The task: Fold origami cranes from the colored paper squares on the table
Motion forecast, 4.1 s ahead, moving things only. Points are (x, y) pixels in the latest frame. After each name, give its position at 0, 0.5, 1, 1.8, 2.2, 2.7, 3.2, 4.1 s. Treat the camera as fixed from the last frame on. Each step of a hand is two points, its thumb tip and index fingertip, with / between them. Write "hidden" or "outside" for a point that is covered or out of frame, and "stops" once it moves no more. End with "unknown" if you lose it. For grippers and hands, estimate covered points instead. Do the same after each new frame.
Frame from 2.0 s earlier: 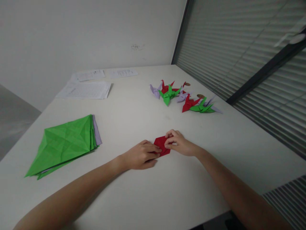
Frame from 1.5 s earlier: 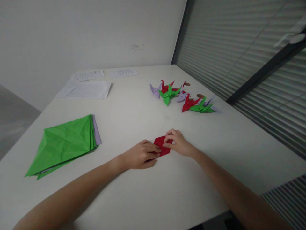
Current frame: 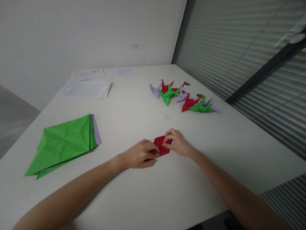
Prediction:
partly folded red origami paper: (161, 146) (160, 146) (161, 145) (161, 145) (162, 144) (158, 144) (156, 140) (159, 145)
left hand: (156, 161)/(158, 160) (156, 161)/(159, 160) (157, 164)/(163, 156) (157, 164)/(164, 157) (158, 165)/(164, 156) (158, 160)/(155, 147) (154, 151)/(156, 145) (154, 154)/(158, 153)
right hand: (163, 144)/(164, 145) (163, 144)/(165, 145) (162, 144)/(164, 145) (163, 143)/(167, 144) (165, 141)/(168, 137) (163, 146)/(161, 144) (160, 150)/(154, 149) (162, 151)/(162, 152)

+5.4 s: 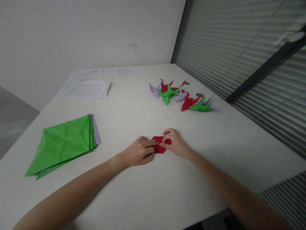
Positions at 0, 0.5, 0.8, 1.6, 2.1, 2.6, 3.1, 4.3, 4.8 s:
left hand: (154, 154)/(154, 156) (154, 154)/(154, 155) (154, 154)/(156, 154) (154, 155)/(158, 153) (154, 154)/(160, 151) (154, 152)/(158, 151) (153, 148)/(156, 148) (137, 175)/(146, 160) unknown
right hand: (160, 144)/(163, 146) (160, 144)/(163, 146) (160, 143)/(163, 145) (163, 143)/(169, 142) (160, 155)/(160, 149) (160, 152)/(157, 149) (159, 156)/(156, 147) (167, 135)/(162, 135) (166, 135)/(163, 135)

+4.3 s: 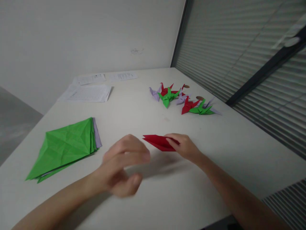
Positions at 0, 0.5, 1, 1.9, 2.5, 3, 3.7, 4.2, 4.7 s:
partly folded red origami paper: (162, 142) (163, 143) (166, 148) (158, 144) stops
right hand: (167, 139)/(163, 138) (166, 139)/(163, 138) (165, 142)/(162, 139) (164, 151)/(158, 149) (159, 149)/(158, 148) (160, 148)/(160, 149) (161, 147)/(160, 148) (159, 144)/(162, 146) (159, 143)/(163, 145)

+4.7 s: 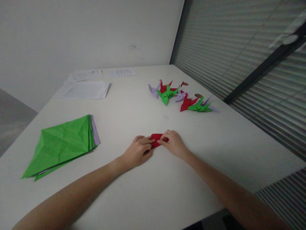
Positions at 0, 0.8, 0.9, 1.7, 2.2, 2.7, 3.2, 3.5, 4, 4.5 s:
left hand: (152, 151)/(150, 154) (153, 152)/(159, 147) (153, 151)/(158, 149) (153, 152)/(160, 147) (153, 152)/(159, 147) (154, 153)/(158, 147) (159, 158)/(157, 148) (157, 157)/(154, 143) (154, 151)/(153, 149) (152, 147)/(151, 149)
right hand: (158, 140)/(161, 142) (158, 140)/(161, 142) (158, 140)/(161, 142) (158, 140)/(161, 142) (158, 140)/(163, 142) (162, 141)/(160, 137) (157, 151)/(155, 147) (160, 152)/(155, 149) (156, 152)/(155, 151) (156, 143)/(158, 147)

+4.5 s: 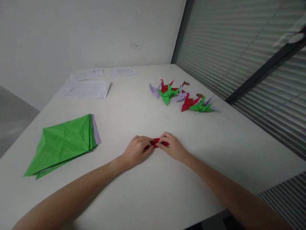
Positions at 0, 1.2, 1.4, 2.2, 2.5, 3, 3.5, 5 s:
left hand: (153, 147)/(152, 149) (152, 146)/(151, 149) (151, 146)/(154, 146) (150, 149)/(151, 151) (149, 150)/(152, 150) (147, 140)/(148, 134) (151, 146)/(152, 138) (156, 143)/(152, 141)
right hand: (157, 143)/(159, 147) (157, 141)/(161, 146) (157, 142)/(161, 146) (163, 145)/(167, 138) (166, 146)/(165, 133) (161, 147)/(155, 142) (160, 147)/(155, 138) (158, 143)/(159, 145)

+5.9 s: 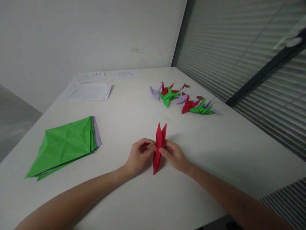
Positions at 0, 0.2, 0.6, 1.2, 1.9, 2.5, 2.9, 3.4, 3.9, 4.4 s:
left hand: (157, 149)/(156, 146) (155, 146)/(158, 148) (157, 149)/(156, 149) (158, 155)/(159, 148) (159, 151)/(156, 152) (158, 151)/(155, 154) (158, 150)/(157, 152) (156, 149)/(155, 150) (156, 145)/(153, 146) (157, 146)/(154, 144)
right hand: (159, 148)/(156, 150) (159, 148)/(156, 148) (158, 150)/(157, 151) (159, 150)/(161, 150) (158, 150)/(161, 150) (158, 149)/(163, 149) (158, 149)/(159, 149) (158, 147)/(157, 149) (158, 145)/(159, 148) (157, 146)/(159, 137)

